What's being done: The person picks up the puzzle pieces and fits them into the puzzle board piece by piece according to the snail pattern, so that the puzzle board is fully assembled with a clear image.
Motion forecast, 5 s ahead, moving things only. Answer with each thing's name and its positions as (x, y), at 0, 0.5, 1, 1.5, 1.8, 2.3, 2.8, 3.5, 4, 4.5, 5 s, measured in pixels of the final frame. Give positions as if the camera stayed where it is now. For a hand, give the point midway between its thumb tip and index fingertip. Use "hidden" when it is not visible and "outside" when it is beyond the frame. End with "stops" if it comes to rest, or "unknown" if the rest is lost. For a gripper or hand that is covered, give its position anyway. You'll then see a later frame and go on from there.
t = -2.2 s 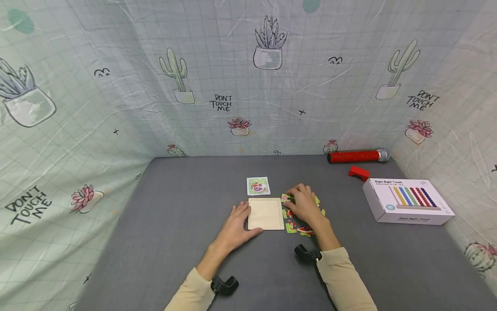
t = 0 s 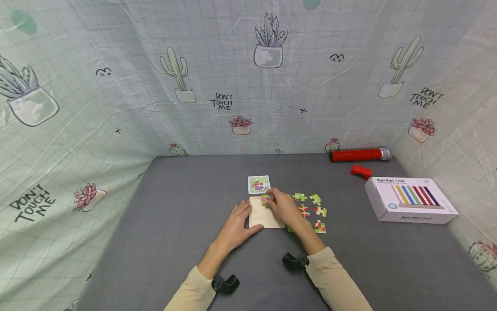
pink and green corner puzzle piece: (266, 200) (259, 202) (256, 202) stops
right hand: (264, 198) (257, 201) (255, 203) (255, 203) (255, 203) (255, 203) (256, 201) (270, 196) (289, 192) (297, 194) (299, 197)

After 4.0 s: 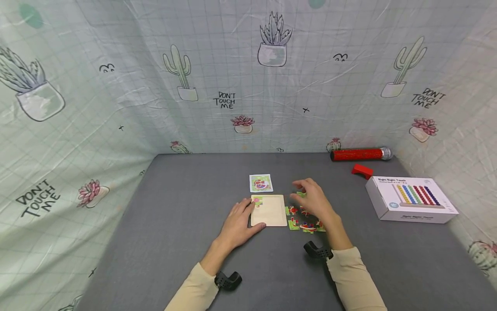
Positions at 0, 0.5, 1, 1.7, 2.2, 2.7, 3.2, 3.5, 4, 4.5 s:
green edge puzzle piece: (301, 194) (301, 194) (301, 195) (301, 194) (300, 193) (293, 190) (281, 194) (273, 197) (267, 198) (265, 199)
right hand: (291, 190) (299, 193) (300, 195) (301, 195) (301, 194) (295, 192) (283, 194) (276, 196) (270, 198) (269, 198)

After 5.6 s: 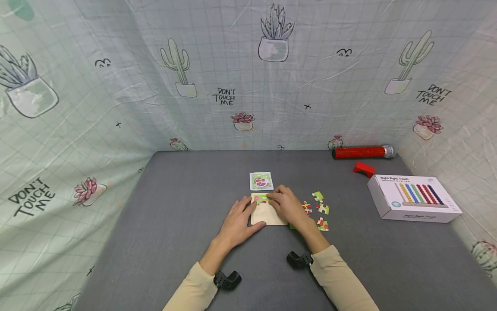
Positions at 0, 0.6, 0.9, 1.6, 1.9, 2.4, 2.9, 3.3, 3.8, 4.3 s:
green corner puzzle piece: (318, 196) (318, 196) (318, 196) (318, 196) (318, 196) (318, 196) (317, 196) (317, 195) (315, 193) (308, 190)
right hand: (266, 199) (270, 196) (275, 194) (296, 190) (304, 189) (313, 192) (315, 196) (314, 195) (315, 193) (308, 189)

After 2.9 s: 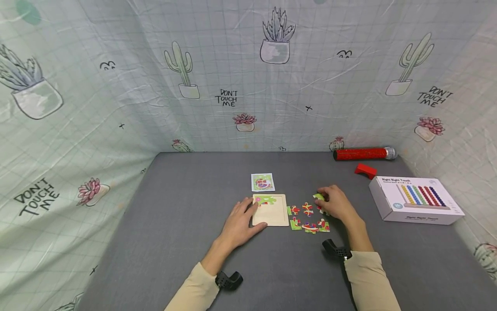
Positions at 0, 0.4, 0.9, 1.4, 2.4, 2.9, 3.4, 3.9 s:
green corner puzzle piece: (318, 197) (318, 196) (317, 194) (310, 192) (283, 197) (278, 199) stops
right hand: (316, 197) (316, 197) (316, 194) (309, 190) (283, 195) (279, 198) (276, 202) (274, 203)

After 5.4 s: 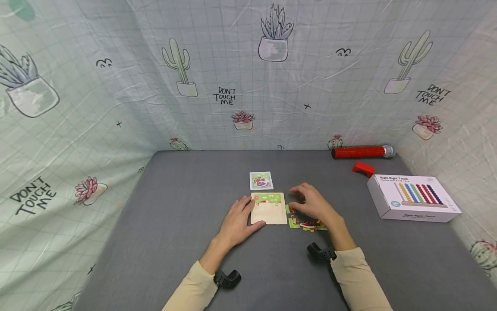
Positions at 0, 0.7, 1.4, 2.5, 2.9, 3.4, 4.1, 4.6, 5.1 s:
green and red edge puzzle piece: (290, 209) (291, 208) (292, 207) (264, 204) (259, 206) stops
right hand: (289, 199) (291, 208) (293, 207) (265, 203) (261, 205) stops

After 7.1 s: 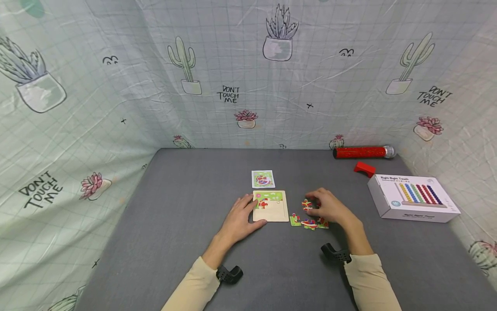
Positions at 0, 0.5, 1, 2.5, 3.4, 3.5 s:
red multicolored center puzzle piece: (308, 205) (308, 204) (308, 204) (277, 203) (269, 204) (269, 205)
right hand: (305, 205) (305, 205) (306, 202) (277, 199) (269, 202) (268, 203)

